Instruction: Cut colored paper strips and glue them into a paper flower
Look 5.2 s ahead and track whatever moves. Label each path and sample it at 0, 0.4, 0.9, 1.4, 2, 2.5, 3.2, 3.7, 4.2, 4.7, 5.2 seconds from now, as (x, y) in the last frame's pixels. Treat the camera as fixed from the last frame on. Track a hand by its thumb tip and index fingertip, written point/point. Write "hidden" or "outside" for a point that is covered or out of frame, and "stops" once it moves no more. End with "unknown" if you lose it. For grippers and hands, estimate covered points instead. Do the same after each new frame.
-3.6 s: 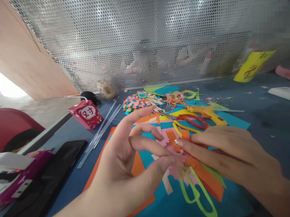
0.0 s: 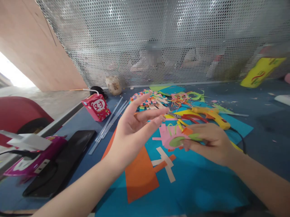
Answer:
pink paper flower with green center and orange and green petals: (178, 140) (178, 119) (181, 113) (181, 115) (180, 115) (180, 115) (180, 114) (180, 110) (178, 112) (178, 111) (176, 115)
left hand: (161, 117)/(155, 97) (158, 115)/(151, 93) (158, 115)/(151, 91) (161, 118)/(154, 95) (165, 122)/(157, 96) (167, 120)/(164, 101) (186, 139)/(181, 117) (232, 155)/(230, 140) outside outside outside
right hand: (182, 139)/(187, 151) (182, 120)/(189, 132) (185, 113)/(196, 125) (185, 114)/(196, 126) (185, 115)/(192, 126) (184, 115)/(191, 126) (181, 115)/(187, 122) (181, 112)/(182, 112) (179, 114)/(180, 112) (180, 112)/(181, 112) (179, 115)/(180, 118)

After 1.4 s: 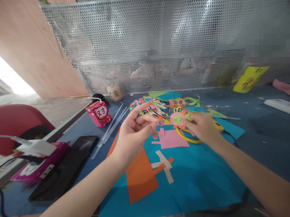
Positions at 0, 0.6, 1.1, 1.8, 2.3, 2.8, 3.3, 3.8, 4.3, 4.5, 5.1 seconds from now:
pink paper flower with green center and orange and green petals: (177, 119) (177, 119) (177, 119) (177, 118) (177, 115) (175, 116) (175, 116) (173, 119) (176, 138) (174, 139) (174, 142)
left hand: (159, 122)/(152, 103) (162, 126)/(155, 103) (163, 124)/(161, 107) (181, 141)/(177, 122) (221, 154)/(220, 141) outside outside/(289, 214) (254, 208)/outside (169, 136)/(164, 110) (167, 139)/(163, 113) (167, 135)/(164, 114)
right hand: (181, 119)/(192, 130) (181, 119)/(188, 129) (180, 120)/(187, 130) (178, 119)/(184, 126) (178, 117)/(179, 117) (176, 118)/(177, 117) (177, 117)/(178, 116) (176, 120)/(177, 123) (178, 137)/(186, 149) (177, 139)/(183, 149) (178, 143)/(178, 150)

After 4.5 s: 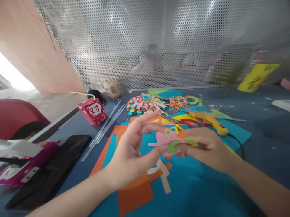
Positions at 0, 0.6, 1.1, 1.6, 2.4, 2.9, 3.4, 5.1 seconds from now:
pink paper flower with green center and orange and green petals: (173, 145) (172, 148) (178, 142) (184, 138) (178, 143) (176, 140) (179, 146) (182, 151)
left hand: (165, 146)/(160, 114) (165, 141)/(161, 115) (152, 132)/(154, 110) (162, 140)/(156, 123) (177, 156)/(167, 130) (167, 162)/(170, 126) (169, 158)/(176, 152) (170, 185)/(161, 144)
right hand: (176, 144)/(182, 156) (177, 149)/(177, 158) (179, 141)/(172, 146) (197, 133)/(195, 135) unknown

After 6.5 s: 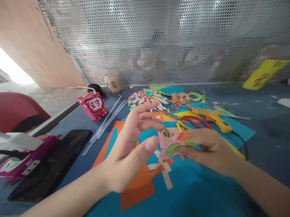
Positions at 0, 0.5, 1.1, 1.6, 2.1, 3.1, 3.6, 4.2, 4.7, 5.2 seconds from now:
pink paper flower with green center and orange and green petals: (174, 147) (176, 142) (175, 141) (171, 143) (169, 144) (168, 143) (167, 144) (167, 139) (179, 139) (182, 140)
left hand: (161, 134)/(158, 107) (172, 142)/(155, 105) (168, 136)/(154, 106) (164, 129)/(147, 103) (161, 125)/(148, 105) (159, 127)/(147, 105) (160, 126)/(147, 108) (149, 116)/(146, 107) (176, 146)/(165, 125) (178, 158)/(165, 122)
right hand: (177, 146)/(184, 160) (178, 143)/(180, 155) (177, 142)/(181, 154) (174, 141)/(183, 157) (172, 143)/(183, 158) (170, 143)/(180, 155) (169, 143)/(180, 156) (170, 138)/(178, 151) (191, 139)/(190, 136) (200, 137)/(192, 138)

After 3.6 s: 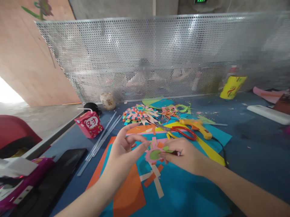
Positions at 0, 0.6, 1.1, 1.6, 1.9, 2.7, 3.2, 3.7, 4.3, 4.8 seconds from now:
pink paper flower with green center and orange and green petals: (155, 154) (156, 150) (164, 149) (165, 149) (163, 151) (164, 153) (163, 153) (161, 155) (159, 156) (158, 147)
left hand: (148, 140)/(138, 125) (139, 132)/(138, 124) (160, 155)/(154, 138) (162, 165)/(154, 135) (158, 159)/(153, 135) (160, 161)/(155, 138) (158, 161)/(154, 138) (157, 159)/(155, 139) (160, 154)/(155, 139) (149, 137)/(147, 126)
right hand: (158, 154)/(168, 164) (159, 149)/(166, 160) (174, 148)/(172, 146) (176, 146)/(172, 147) (171, 142)/(173, 151) (173, 151)/(172, 153) (176, 154)/(169, 153) (173, 156)/(165, 150) (171, 154)/(161, 150) (161, 145)/(169, 157)

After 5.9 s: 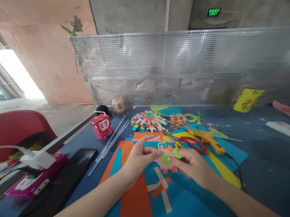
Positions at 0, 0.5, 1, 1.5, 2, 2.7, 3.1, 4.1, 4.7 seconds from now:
pink paper flower with green center and orange and green petals: (166, 159) (166, 157) (165, 162) (170, 172) (171, 171) (170, 171) (171, 169) (173, 165) (175, 165)
left hand: (165, 150)/(157, 136) (164, 148)/(152, 134) (157, 140)/(149, 131) (163, 150)/(154, 135) (163, 151)/(153, 133) (163, 150)/(152, 131) (163, 148)/(151, 130) (161, 145)/(156, 134) (161, 151)/(160, 142)
right hand: (167, 156)/(177, 171) (167, 155)/(177, 166) (166, 158)/(180, 168) (172, 166)/(187, 178) (175, 166)/(184, 183) (175, 166)/(184, 183) (173, 163)/(183, 182) (176, 161)/(186, 177) (185, 164)/(177, 166)

